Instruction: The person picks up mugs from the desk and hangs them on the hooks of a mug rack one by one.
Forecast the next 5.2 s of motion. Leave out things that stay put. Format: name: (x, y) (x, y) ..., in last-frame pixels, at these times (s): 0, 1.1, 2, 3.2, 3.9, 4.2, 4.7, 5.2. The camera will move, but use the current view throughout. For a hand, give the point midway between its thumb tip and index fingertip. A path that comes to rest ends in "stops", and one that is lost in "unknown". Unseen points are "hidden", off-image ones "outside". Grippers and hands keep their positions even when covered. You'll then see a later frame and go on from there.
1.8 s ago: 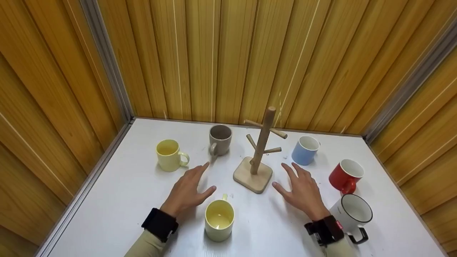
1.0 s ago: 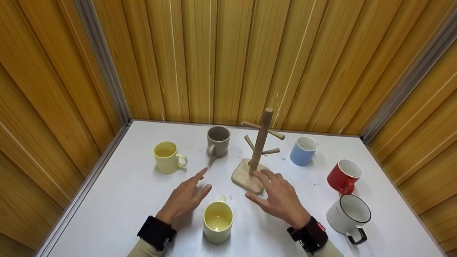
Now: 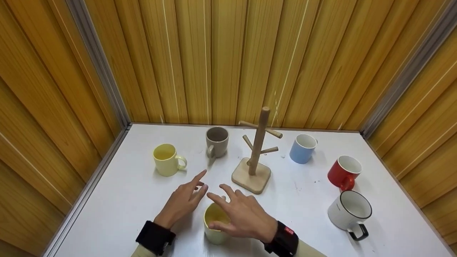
pale yellow mug: (214, 223) (214, 224) (225, 217) (232, 196) (237, 189) (241, 191) (245, 190) (248, 190)
left hand: (211, 181) (211, 182) (222, 187) (234, 200) (236, 193) (241, 194) (245, 192) (246, 191)
right hand: (211, 211) (209, 223) (228, 216) (241, 203) (252, 191) (254, 190) (258, 191) (260, 189)

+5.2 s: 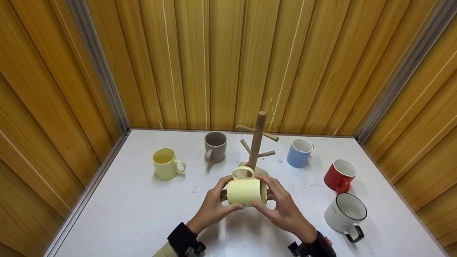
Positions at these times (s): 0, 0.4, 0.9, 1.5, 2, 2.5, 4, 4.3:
pale yellow mug: (246, 192) (246, 192) (246, 191) (248, 188) (249, 186) (249, 184) stops
left hand: (244, 194) (244, 193) (245, 192) (246, 189) (247, 188) (247, 187) stops
right hand: (258, 191) (258, 191) (258, 189) (258, 187) (260, 185) (259, 184) stops

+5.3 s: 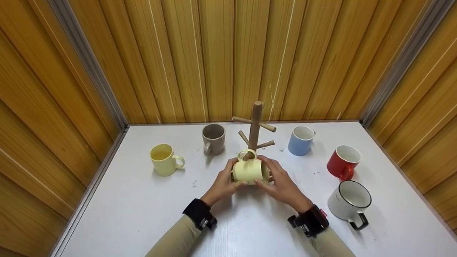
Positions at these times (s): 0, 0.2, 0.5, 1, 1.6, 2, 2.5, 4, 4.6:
left hand: (247, 173) (248, 173) (248, 173) (245, 171) (244, 169) (246, 162) (251, 152) (256, 148) (255, 148)
right hand: (259, 171) (260, 170) (259, 170) (259, 172) (259, 172) (262, 173) (267, 172) (270, 144) (274, 150)

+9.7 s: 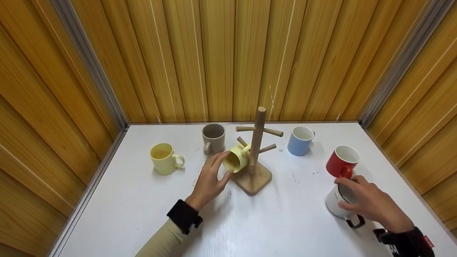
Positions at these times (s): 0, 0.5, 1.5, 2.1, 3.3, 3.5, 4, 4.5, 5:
white ribbed mug with black handle: (341, 201) (326, 189) (275, 183) (262, 189) (258, 193) (258, 193) (259, 189) (258, 185) (257, 184)
left hand: (235, 164) (240, 168) (263, 191) (261, 193) (257, 195) (258, 195) (257, 192) stops
right hand: (341, 197) (328, 184) (285, 177) (274, 179) (273, 193) (273, 192) (273, 188) (271, 181) (269, 178)

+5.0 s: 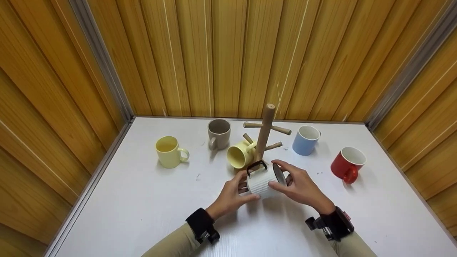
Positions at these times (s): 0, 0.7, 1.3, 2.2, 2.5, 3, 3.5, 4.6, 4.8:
left hand: (261, 187) (259, 184) (259, 182) (261, 183) (261, 183) (260, 181) (258, 181) (257, 160) (260, 157)
right hand: (274, 175) (273, 170) (274, 167) (273, 165) (274, 164) (275, 163) (275, 164) (279, 172) (280, 175)

